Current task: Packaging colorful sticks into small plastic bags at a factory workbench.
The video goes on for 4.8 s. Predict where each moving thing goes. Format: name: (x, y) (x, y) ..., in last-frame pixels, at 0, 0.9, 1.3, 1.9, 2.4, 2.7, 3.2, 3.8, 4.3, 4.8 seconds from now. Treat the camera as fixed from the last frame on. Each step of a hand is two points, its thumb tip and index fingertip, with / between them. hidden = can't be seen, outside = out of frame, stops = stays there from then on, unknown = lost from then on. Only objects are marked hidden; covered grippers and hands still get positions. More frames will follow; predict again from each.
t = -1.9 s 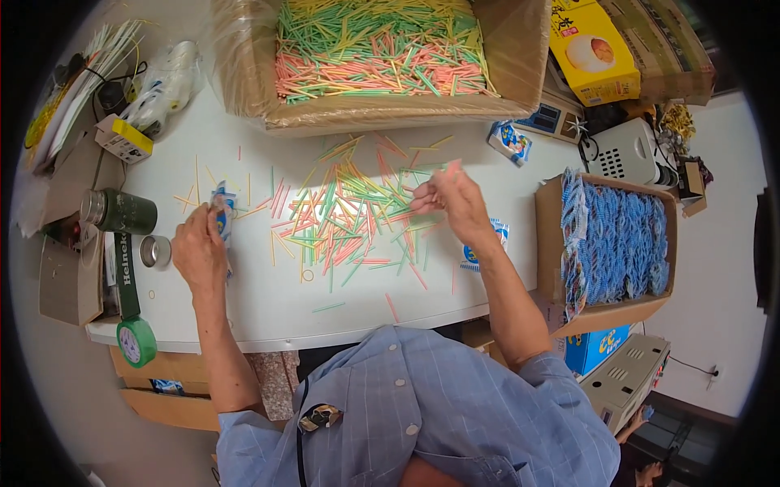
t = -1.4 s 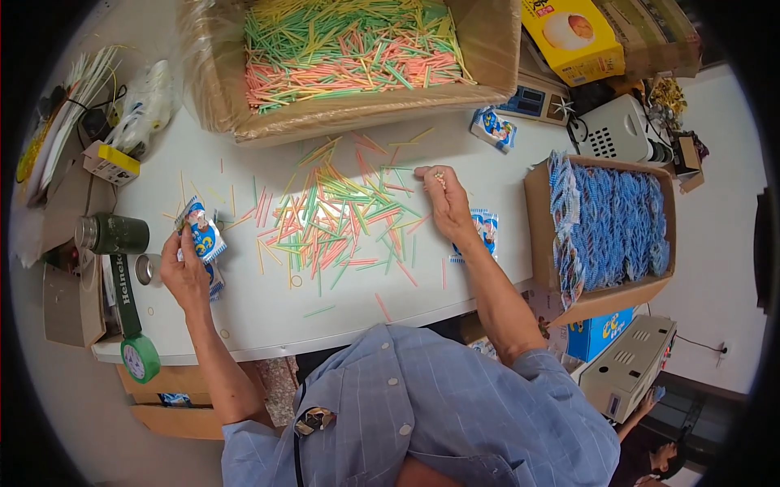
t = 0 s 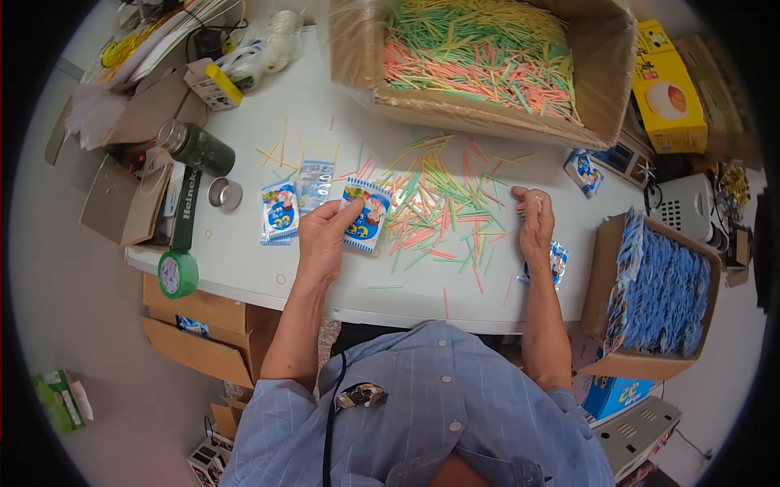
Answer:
blue and white plastic bag: (363, 215) (437, 264) (439, 262) (439, 249) (514, 240) (547, 258) (555, 258) (537, 254) stops
blue and white plastic bag: (314, 186) (314, 186) (314, 186) (314, 186) (314, 186) (314, 186) (327, 175) (345, 190) (349, 195) (360, 193)
bunch of colorful sticks: (535, 202) (484, 223) (470, 227) hidden hidden hidden hidden hidden hidden hidden
left hand: (357, 202)/(363, 204) (431, 250)/(435, 249) (433, 249)/(438, 244) (431, 241)/(435, 229) (338, 193)/(321, 181) (318, 190)/(296, 178) (315, 181)/(300, 174) (328, 186)/(330, 184) (332, 199)/(343, 200) (341, 196)/(352, 195)
right hand: (533, 194)/(524, 195) (511, 205)/(486, 200) (490, 207)/(465, 211) (466, 211)/(435, 202) (518, 227)/(523, 210) (549, 243)/(557, 228) (554, 245)/(563, 232) (570, 218)/(584, 207) (559, 109)/(553, 100) (554, 104)/(554, 100)

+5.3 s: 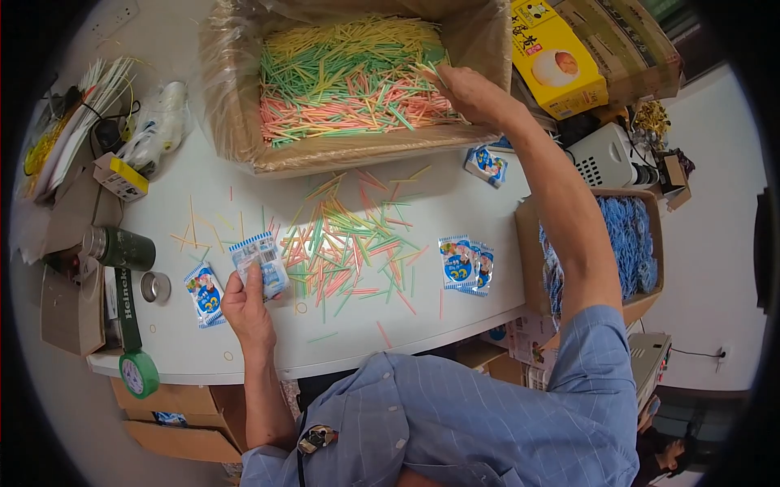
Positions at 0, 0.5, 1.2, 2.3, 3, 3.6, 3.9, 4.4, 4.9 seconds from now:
blue and white plastic bag: (260, 265) (240, 248) (328, 238) (358, 251) (357, 259) (310, 239) (324, 247) (336, 241) (371, 248)
bunch of colorful sticks: (436, 78) (424, 69) (343, 291) (356, 301) (356, 314) (427, 217) (436, 203) (432, 196) (397, 292)
left hand: (251, 266)/(261, 263) (238, 244)/(251, 237) (320, 224)/(334, 222) (356, 238)/(365, 241) (348, 242)/(359, 246) (297, 231)/(309, 221) (308, 240)/(320, 233) (319, 233)/(331, 228) (357, 237)/(368, 235)
right hand: (442, 87)/(446, 78) (417, 67)/(416, 78) (335, 281)/(325, 287) (340, 281)/(331, 291) (340, 291)/(333, 296) (422, 205)/(411, 215) (428, 197)/(424, 201) (424, 195)/(419, 200) (371, 272)/(370, 279)

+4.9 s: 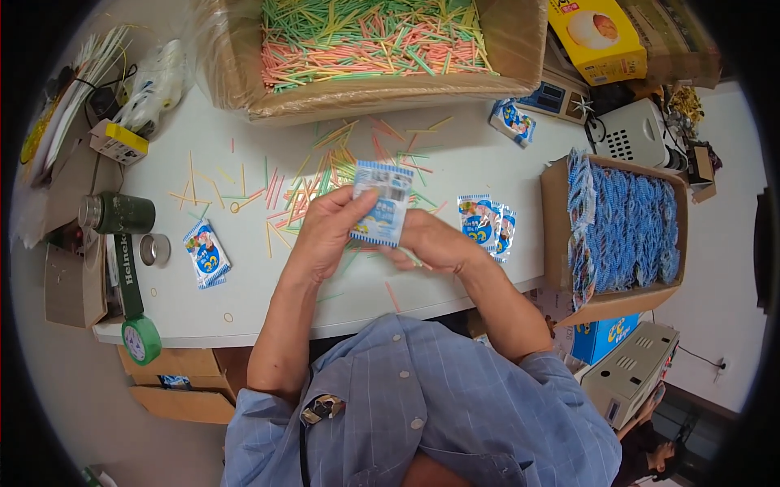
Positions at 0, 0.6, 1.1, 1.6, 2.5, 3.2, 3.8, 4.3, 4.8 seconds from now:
blue and white plastic bag: (379, 203) (379, 223) (376, 222) (363, 216) (356, 198) (357, 195) (345, 216) (384, 247) (391, 252)
bunch of colorful sticks: (408, 253) (402, 260) (394, 269) (394, 256) (388, 200) (382, 225) (405, 205) (415, 188) (409, 206)
left hand: (366, 190)/(379, 189) (368, 207)/(379, 210) (370, 212)/(379, 211) (354, 205)/(364, 201) (340, 194)/(355, 183) (339, 190)/(351, 181) (342, 207)/(349, 203) (375, 241)/(383, 245) (386, 247)/(396, 247)
right hand: (381, 230)/(379, 237) (384, 227)/(370, 243) (373, 239)/(365, 255) (388, 218)/(380, 234) (405, 179)/(385, 187) (391, 190)/(379, 188) (420, 175)/(411, 177) (433, 153)/(423, 154) (424, 175)/(411, 173)

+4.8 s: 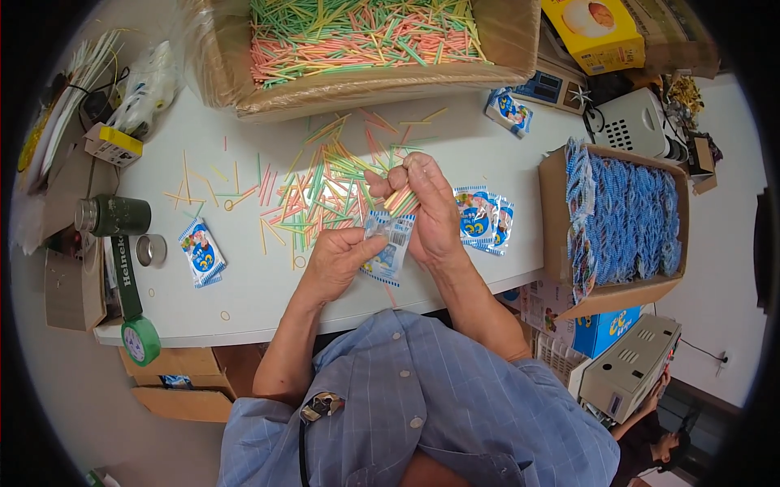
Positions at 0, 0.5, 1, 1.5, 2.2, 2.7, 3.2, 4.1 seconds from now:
blue and white plastic bag: (386, 246) (381, 243) (382, 245) (377, 241) (345, 253) (477, 211) (485, 200) hidden
bunch of colorful sticks: (403, 198) (400, 199) (398, 201) (384, 211) hidden hidden hidden hidden
left hand: (381, 241)/(392, 241) (377, 235)/(385, 234) (375, 231)/(383, 236) (377, 231)/(384, 227) (351, 258)/(348, 245) (262, 292)/(252, 285) (270, 282)/(265, 285) (277, 273)/(271, 278)
right hand: (418, 166)/(405, 165) (405, 174)/(394, 168) (408, 173)/(398, 166) (386, 191)/(365, 195) (358, 263)/(354, 237) (480, 200)/(483, 188) (479, 186)/(489, 180) (412, 167)/(421, 156)

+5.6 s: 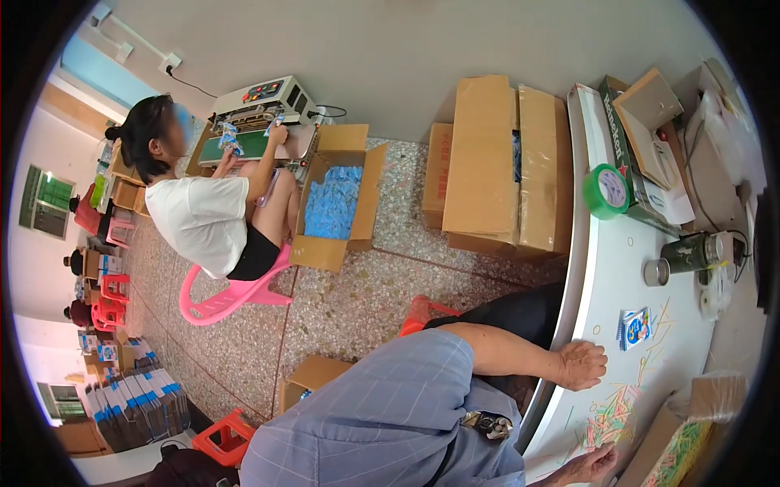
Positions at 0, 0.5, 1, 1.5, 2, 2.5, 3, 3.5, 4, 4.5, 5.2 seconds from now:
right hand: (612, 443)/(610, 449) (614, 442)/(609, 444) (615, 438)/(613, 438) (616, 434)/(613, 436) (616, 432)/(615, 432) (619, 424)/(618, 423) (618, 432)/(617, 431) (617, 427)/(614, 427) (618, 426)/(615, 425) (624, 414)/(620, 415) (622, 423)/(620, 423)

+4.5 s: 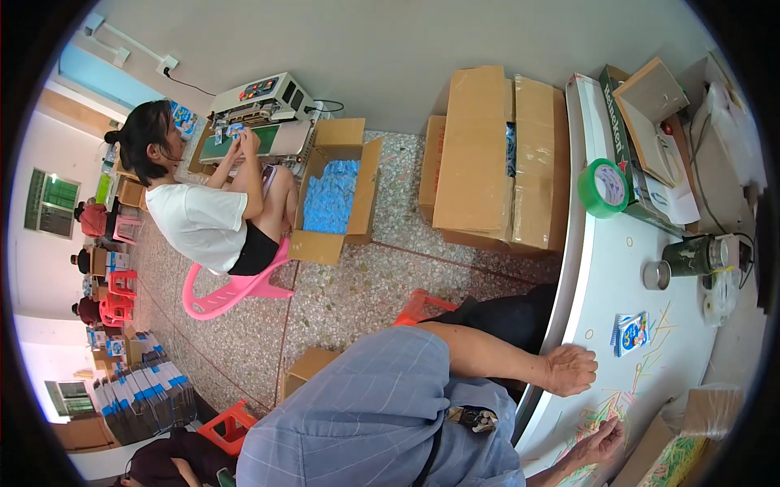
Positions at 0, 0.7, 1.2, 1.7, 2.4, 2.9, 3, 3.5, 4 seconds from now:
right hand: (616, 421)/(612, 421) (613, 430)/(611, 430) (606, 441)/(604, 441) (613, 433)/(610, 431) (618, 422)/(615, 422) (618, 419)/(617, 418) stops

